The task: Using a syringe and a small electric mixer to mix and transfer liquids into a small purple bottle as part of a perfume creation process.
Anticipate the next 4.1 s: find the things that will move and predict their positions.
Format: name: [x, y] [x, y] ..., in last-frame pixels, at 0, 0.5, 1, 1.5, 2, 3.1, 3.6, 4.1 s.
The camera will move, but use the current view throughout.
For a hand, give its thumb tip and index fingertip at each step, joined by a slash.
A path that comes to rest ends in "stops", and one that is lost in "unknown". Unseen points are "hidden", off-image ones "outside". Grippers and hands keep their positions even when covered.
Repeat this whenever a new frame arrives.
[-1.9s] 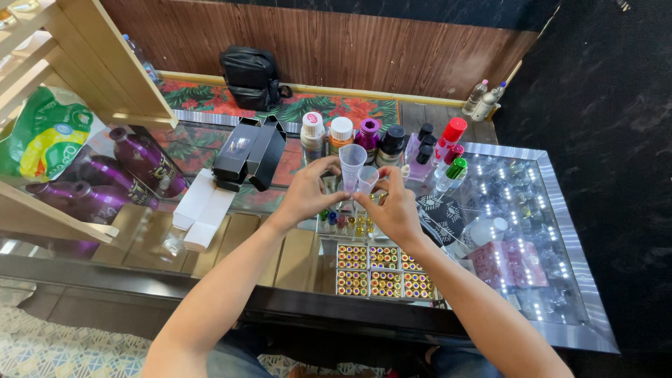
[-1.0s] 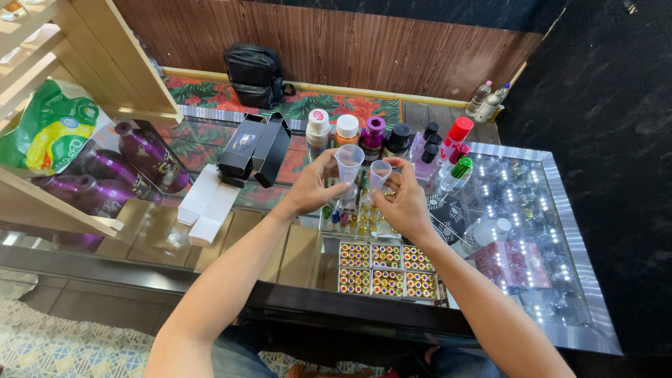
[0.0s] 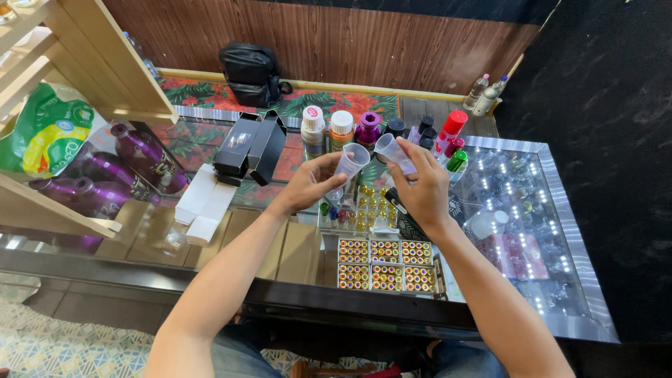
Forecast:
right hand: [392, 162]/[399, 138] [396, 160]/[397, 141] [397, 163]/[394, 144] [398, 163]/[393, 145] [398, 163]/[391, 144] stops

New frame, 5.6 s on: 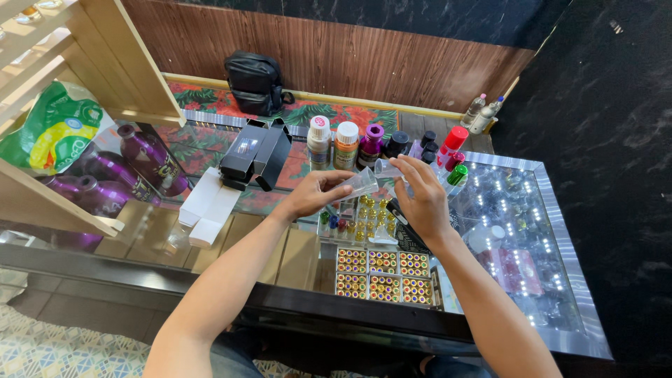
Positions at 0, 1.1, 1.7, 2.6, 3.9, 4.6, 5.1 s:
right hand: [400, 176]/[391, 158] [400, 177]/[391, 161] [401, 177]/[391, 161] [400, 177]/[390, 162] [396, 177]/[380, 171] [390, 172]/[408, 156] [375, 176]/[387, 159]

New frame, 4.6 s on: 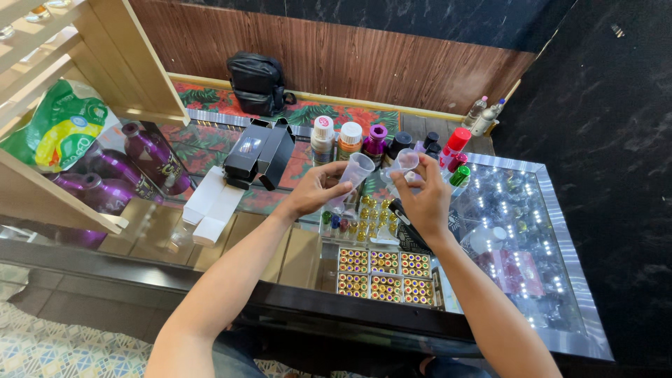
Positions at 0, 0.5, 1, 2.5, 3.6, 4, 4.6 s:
small clear plastic measuring cup: [405, 165] [383, 163] stops
black handheld electric mixer: [406, 220] hidden hidden [400, 211] [445, 170] [461, 167] [449, 171]
left hand: [352, 186]/[358, 165] [355, 192]/[362, 166] [357, 195]/[362, 165] [359, 197]/[362, 171] [354, 195]/[357, 172] [351, 191]/[357, 170] [362, 206]/[362, 177]
right hand: [393, 172]/[412, 156] [378, 176]/[390, 159] [383, 178]/[395, 163] [395, 219]/[397, 201] [466, 166]/[479, 162] [488, 168]/[501, 163] [473, 164]/[492, 154]

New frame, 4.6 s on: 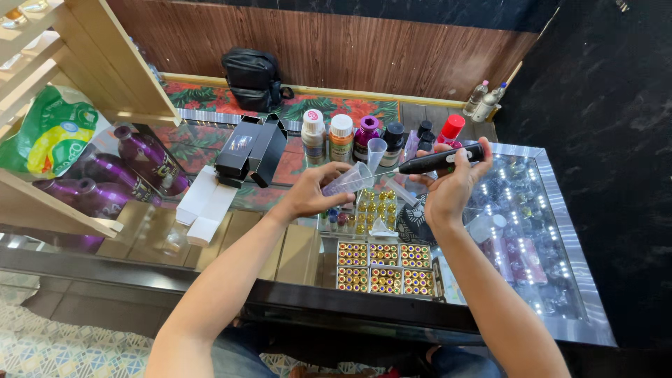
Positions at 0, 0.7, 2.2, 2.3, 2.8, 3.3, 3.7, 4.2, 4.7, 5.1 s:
black handheld electric mixer: [440, 161] [431, 164] [426, 167] stops
right hand: [466, 153]/[485, 141] [452, 158]/[470, 146] [422, 155]/[459, 148] [421, 157]/[459, 148] [420, 156]/[457, 148] stops

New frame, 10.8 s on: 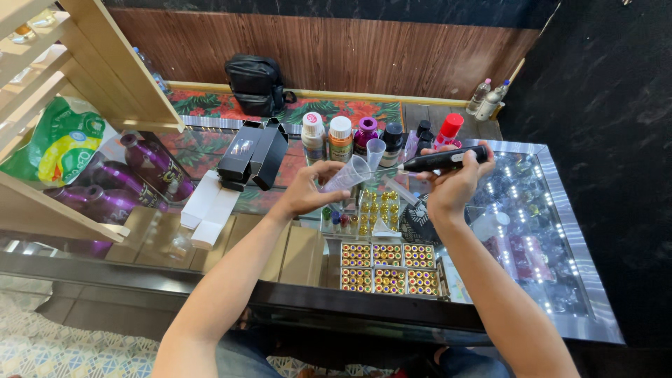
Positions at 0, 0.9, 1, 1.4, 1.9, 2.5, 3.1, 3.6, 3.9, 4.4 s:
large clear plastic measuring cup: [348, 176] [333, 166] [334, 167] [333, 167] [314, 157] stops
small clear plastic measuring cup: [375, 154] [375, 154] [375, 154] [375, 154] [375, 154] [375, 154] [357, 162] [349, 169] [345, 168] [344, 164]
black handheld electric mixer: [443, 160] [446, 163] [431, 177] [391, 200] [396, 206] [413, 214] [431, 222] hidden hidden hidden
small purple metallic bottle: [365, 134] [365, 134] [365, 134] [365, 134] [365, 134] [365, 134] [365, 134] [365, 134] [363, 146] [377, 176]
left hand: [351, 198]/[349, 168] [347, 186]/[337, 161] [345, 186]/[336, 161] [341, 195]/[327, 182] [324, 181]/[313, 178] [337, 194]/[322, 199] [352, 196]/[344, 180] [348, 193]/[339, 186] [344, 192]/[333, 192] [350, 199]/[346, 190]
right hand: [472, 154]/[483, 146] [459, 133]/[459, 126] [424, 147]/[424, 135] [377, 204]/[375, 181] [389, 211]/[390, 196] [371, 192]/[375, 180] [354, 194]/[354, 186] [372, 158]/[372, 133] [364, 154]/[371, 135] [371, 174]/[381, 167]

